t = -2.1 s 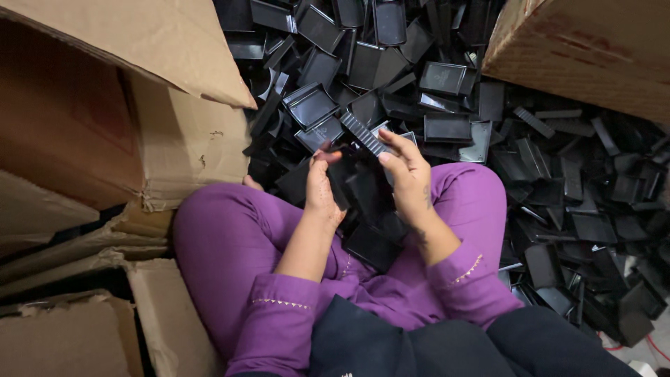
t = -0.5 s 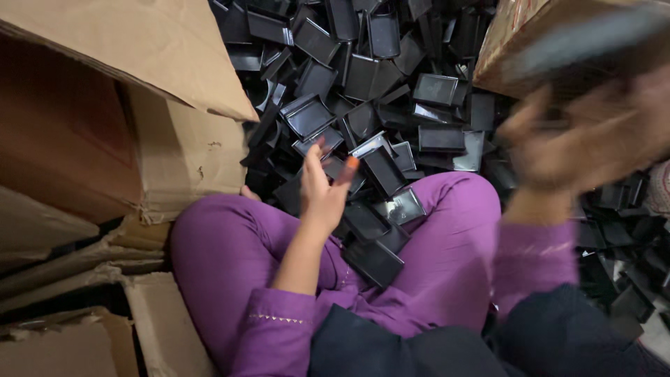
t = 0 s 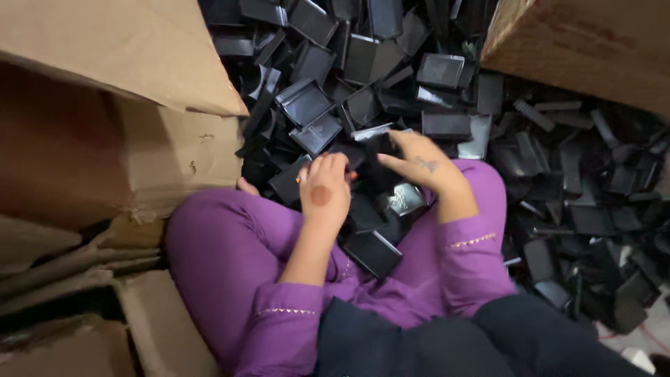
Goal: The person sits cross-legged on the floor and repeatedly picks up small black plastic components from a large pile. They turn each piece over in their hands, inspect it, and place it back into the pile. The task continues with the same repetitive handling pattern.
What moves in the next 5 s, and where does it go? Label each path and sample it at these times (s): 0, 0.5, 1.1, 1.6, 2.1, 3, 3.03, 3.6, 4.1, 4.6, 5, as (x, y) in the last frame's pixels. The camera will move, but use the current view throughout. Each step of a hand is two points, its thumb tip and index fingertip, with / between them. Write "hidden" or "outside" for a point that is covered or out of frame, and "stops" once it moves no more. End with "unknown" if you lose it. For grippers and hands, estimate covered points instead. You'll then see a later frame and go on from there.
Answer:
black plastic shell: (345, 159) (341, 163) (354, 191) (312, 174) (318, 167) (333, 160) (333, 160) (312, 155) (316, 173) (346, 197) (341, 207)
black plastic shell: hidden (369, 141) (362, 141) (320, 161) (340, 155) (345, 153) (345, 153) (362, 127) hidden hidden hidden
ribbed black plastic cover: hidden hidden hidden (365, 179) (391, 131) (359, 156) (359, 158) (378, 145) hidden hidden hidden
left hand: (351, 172)/(343, 162) (306, 152)/(324, 142) (327, 150)/(337, 145) (293, 146)/(302, 142) (332, 150)/(316, 140) (349, 155)/(337, 135) (350, 156)/(335, 135) (321, 145)/(311, 137) (285, 153)/(313, 152) (334, 194)/(329, 176) (338, 206)/(319, 185)
right hand: (384, 154)/(393, 128) (361, 143)/(362, 132) (361, 153)/(355, 140) (354, 187)/(353, 168) (411, 129)/(396, 109) (346, 192)/(351, 117) (344, 200)/(351, 118) (369, 180)/(373, 100) unknown

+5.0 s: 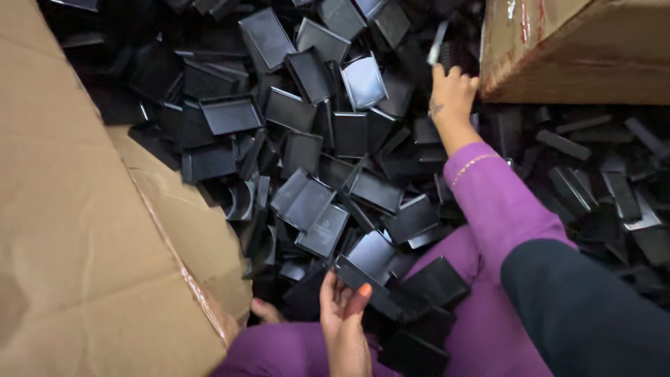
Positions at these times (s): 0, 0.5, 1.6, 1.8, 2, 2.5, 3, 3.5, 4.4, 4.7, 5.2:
black plastic shell: (367, 288) (341, 240) (373, 256) (407, 284) (428, 293) (426, 295) (424, 298) (388, 278) (380, 271) (382, 269) (380, 260)
ribbed black plastic cover: (442, 47) (391, 174) (388, 241) (426, 286) (447, 279) (562, 376) (442, 296) (402, 270) (393, 262) (397, 259) (386, 239)
left hand: (364, 290)/(338, 265) (349, 255)/(328, 228) (388, 264)/(376, 228) (411, 280)/(407, 249) (413, 268)/(407, 241) (453, 337)/(416, 253) (428, 302)/(416, 257) (429, 300)/(386, 246) (405, 303)/(371, 249) (403, 289)/(361, 247) (419, 293)/(371, 236)
right hand: (444, 77)/(441, 61) (405, 196)/(406, 145) (407, 270)/(385, 225) (425, 257)/(407, 255) (502, 239)/(484, 252) outside/(559, 327) (502, 252)/(430, 274) (433, 311)/(396, 245) (413, 307)/(387, 243) (406, 295)/(390, 236) (413, 275)/(391, 221)

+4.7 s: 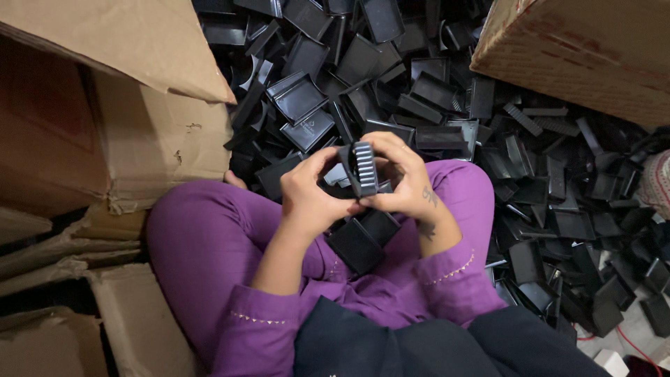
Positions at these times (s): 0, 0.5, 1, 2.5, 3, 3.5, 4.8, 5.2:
ribbed black plastic cover: (365, 169) (361, 147) (367, 154) hidden hidden hidden hidden hidden
black plastic shell: hidden hidden hidden (361, 203) (347, 167) (321, 158) stops
black plastic cover: (482, 97) (482, 97) (482, 97) (482, 97) (480, 95) (369, 111) (339, 149) (333, 159)
left hand: (363, 193)/(338, 148) (376, 195)/(349, 141) (365, 184)/(353, 147) (379, 219)/(355, 187) (344, 167)/(337, 146) (334, 150)/(315, 146) (314, 165)/(329, 124) (305, 164)/(318, 123)
right hand: (364, 197)/(365, 142) (376, 177)/(370, 132) (375, 178)/(365, 138) unknown

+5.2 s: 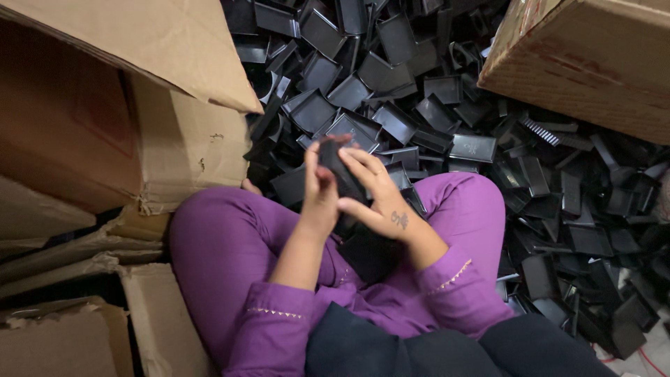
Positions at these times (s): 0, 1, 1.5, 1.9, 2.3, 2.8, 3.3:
black plastic shell: (291, 185) (291, 185) (309, 174) (328, 160) (315, 174) (312, 181) (326, 163)
glossy black plastic shell: hidden (383, 184) (372, 184) (398, 131) (340, 182) (329, 189) (348, 169)
ribbed black plastic cover: (539, 130) (539, 130) (539, 130) (539, 130) (539, 130) (526, 131) (382, 167)
left hand: (319, 173)/(331, 136) (336, 156)/(325, 150) (302, 177)/(297, 169) (345, 176)/(314, 152) (333, 178)/(319, 152) (305, 177)/(315, 170) (364, 178)/(348, 153)

